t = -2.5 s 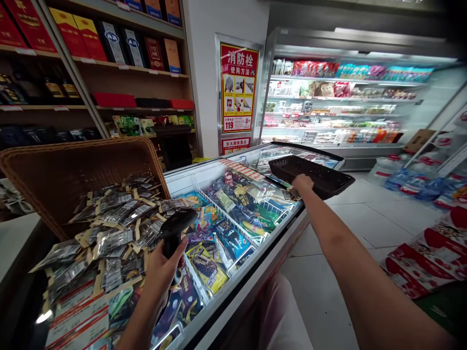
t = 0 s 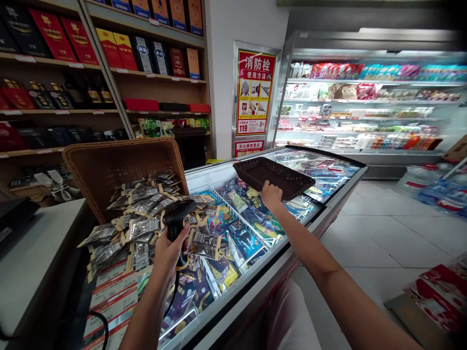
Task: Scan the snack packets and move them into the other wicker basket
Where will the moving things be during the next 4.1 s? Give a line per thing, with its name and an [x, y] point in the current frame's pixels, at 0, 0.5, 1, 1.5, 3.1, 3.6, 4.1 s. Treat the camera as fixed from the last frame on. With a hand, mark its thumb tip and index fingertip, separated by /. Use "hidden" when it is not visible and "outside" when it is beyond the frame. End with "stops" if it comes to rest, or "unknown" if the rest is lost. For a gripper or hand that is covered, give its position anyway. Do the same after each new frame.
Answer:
black barcode scanner: [177, 216] [176, 216] [179, 216] [197, 207] [202, 201] [184, 200] [180, 200]
clear snack packet with tan edges: hidden [207, 211] [214, 207] [226, 193] [231, 184] [274, 185] [274, 185]
left hand: [195, 223]/[186, 230] [191, 222]/[183, 229] [191, 220]/[185, 230] [205, 213]/[198, 221] [212, 208]/[204, 215] [195, 201]/[188, 210] [192, 201]/[185, 210]
right hand: [263, 189]/[266, 185] [205, 221]/[213, 220] [216, 200]/[219, 203] [227, 187]/[231, 193] [238, 176]/[238, 182] [236, 180]/[237, 182] [194, 192]/[204, 196]

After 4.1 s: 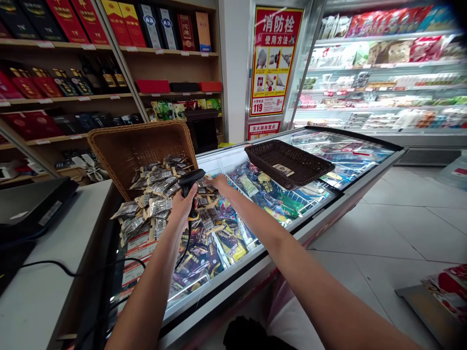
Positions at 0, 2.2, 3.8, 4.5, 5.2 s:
black barcode scanner: [190, 182] [198, 180] [197, 182] [209, 183] [196, 181]
clear snack packet with tan edges: [209, 183] [225, 171] [291, 173] stops
clear snack packet with tan edges: hidden hidden [220, 193] [234, 170] [280, 161]
left hand: [200, 183]/[195, 192] [209, 189]/[200, 194] [208, 191]/[198, 194] [218, 198]/[207, 201] [206, 190]/[197, 196]
right hand: [203, 175]/[213, 179] [226, 170]/[234, 167] [223, 196]/[226, 187] [236, 162]/[239, 165] [243, 161]/[246, 162]

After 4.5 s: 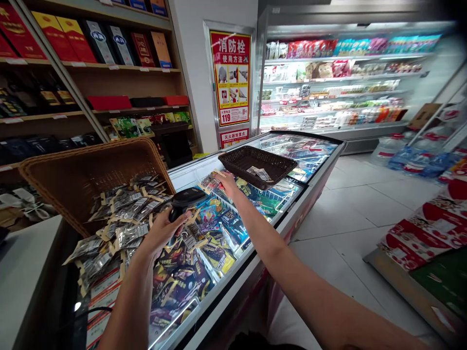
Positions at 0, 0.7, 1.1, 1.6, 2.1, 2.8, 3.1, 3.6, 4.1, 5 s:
black barcode scanner: [185, 200] [171, 201] [168, 201] [172, 200] [182, 202] [182, 202] [187, 202] [185, 201] [168, 199] [173, 200]
clear snack packet with tan edges: [211, 182] [252, 166] [252, 166] [252, 166] [252, 166] [252, 166] [252, 166] [252, 166] hidden hidden
clear snack packet with tan edges: hidden hidden [187, 205] [193, 202] [205, 186] [211, 188] [211, 186] [226, 167] [250, 168] [250, 168]
left hand: [197, 214]/[186, 219] [183, 208]/[174, 215] [181, 207]/[172, 214] [183, 208]/[175, 213] [192, 210]/[183, 216] [194, 211]/[184, 215] [197, 211]/[188, 217] [196, 210]/[187, 216] [181, 207]/[171, 213] [186, 209]/[176, 214]
right hand: [211, 173]/[215, 176] [218, 171]/[222, 172] [186, 210]/[187, 197] [193, 197]/[191, 197] [211, 175]/[215, 181] [214, 183]/[216, 176] [215, 177]/[217, 177] [233, 168]/[235, 166] [186, 211]/[195, 208] [188, 200]/[190, 203]

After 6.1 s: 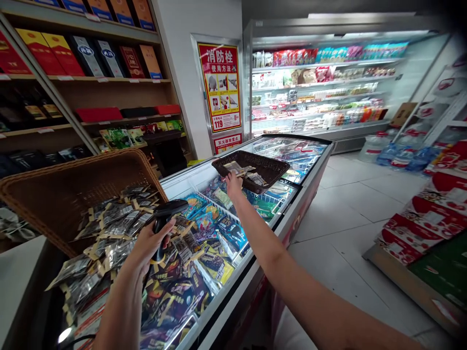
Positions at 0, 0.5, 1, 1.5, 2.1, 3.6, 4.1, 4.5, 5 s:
black barcode scanner: [168, 212] [164, 214] [165, 212] [166, 212] [169, 213] [141, 214] [158, 212] [162, 212] [173, 216]
clear snack packet with tan edges: [235, 169] [242, 176] hidden hidden hidden hidden hidden hidden hidden
clear snack packet with tan edges: hidden [177, 235] [200, 200] [201, 195] [202, 191] [240, 176] hidden hidden hidden
clear snack packet with tan edges: hidden hidden hidden hidden hidden [167, 232] [201, 197] stops
left hand: [181, 223]/[172, 228] [179, 221]/[167, 229] [177, 219]/[168, 228] [178, 220]/[169, 229] [183, 224]/[171, 231] [156, 218]/[149, 226] [172, 220]/[163, 227] [174, 220]/[165, 230] [186, 232]/[173, 236]
right hand: [230, 171]/[231, 174] [190, 244]/[190, 231] [196, 194]/[201, 194] unknown

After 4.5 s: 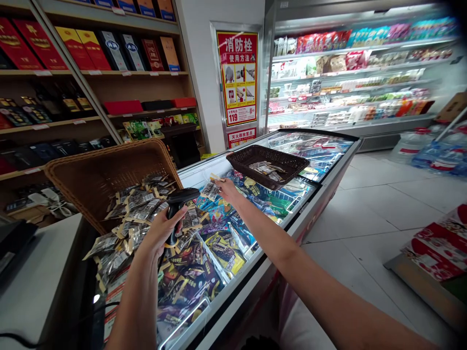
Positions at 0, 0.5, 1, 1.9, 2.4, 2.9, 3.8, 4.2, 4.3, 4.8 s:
black barcode scanner: [180, 199] [190, 204] [172, 200] [169, 201] [184, 199] [191, 199] [153, 202] [159, 201] [164, 200] [179, 202]
clear snack packet with tan edges: [215, 188] [215, 188] [260, 168] hidden hidden hidden hidden hidden hidden hidden
clear snack packet with tan edges: hidden hidden hidden [186, 211] [202, 197] [218, 184] [263, 173] hidden hidden hidden
clear snack packet with tan edges: hidden hidden hidden hidden hidden hidden [177, 216] [193, 206] [201, 194] [212, 186]
left hand: [191, 207]/[182, 217] [202, 220]/[189, 222] [186, 210]/[177, 216] [182, 208]/[172, 217] [195, 211]/[184, 218] [201, 214]/[190, 217] [169, 208]/[159, 216] [174, 207]/[165, 217] [178, 207]/[170, 216] [191, 214]/[181, 220]

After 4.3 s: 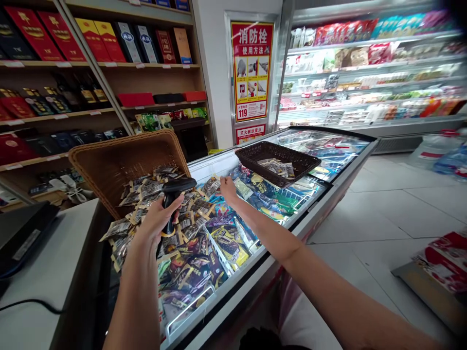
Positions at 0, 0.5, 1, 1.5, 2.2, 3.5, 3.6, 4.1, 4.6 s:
black barcode scanner: [176, 190] [190, 193] [184, 190] [174, 192] [180, 191] [194, 190] [195, 190] [186, 191] [178, 192]
clear snack packet with tan edges: [212, 186] [222, 179] [249, 159] [274, 166] hidden hidden hidden hidden hidden
clear snack packet with tan edges: hidden hidden hidden [201, 207] [215, 186] [224, 177] [224, 177] [268, 157] [274, 167]
left hand: [189, 197]/[180, 205] [200, 204]/[190, 210] [196, 202]/[187, 208] [187, 198]/[178, 208] [193, 199]/[183, 206] [206, 202]/[192, 211] [207, 202]/[193, 211] [199, 203]/[188, 209] [190, 198]/[180, 208]
right hand: [220, 179]/[221, 181] [228, 171]/[230, 173] [251, 158]/[252, 164] [196, 212]/[207, 202] [210, 189]/[214, 182] [225, 169]/[227, 170] [225, 169]/[226, 170] [256, 158]/[260, 159] [208, 220]/[209, 204]

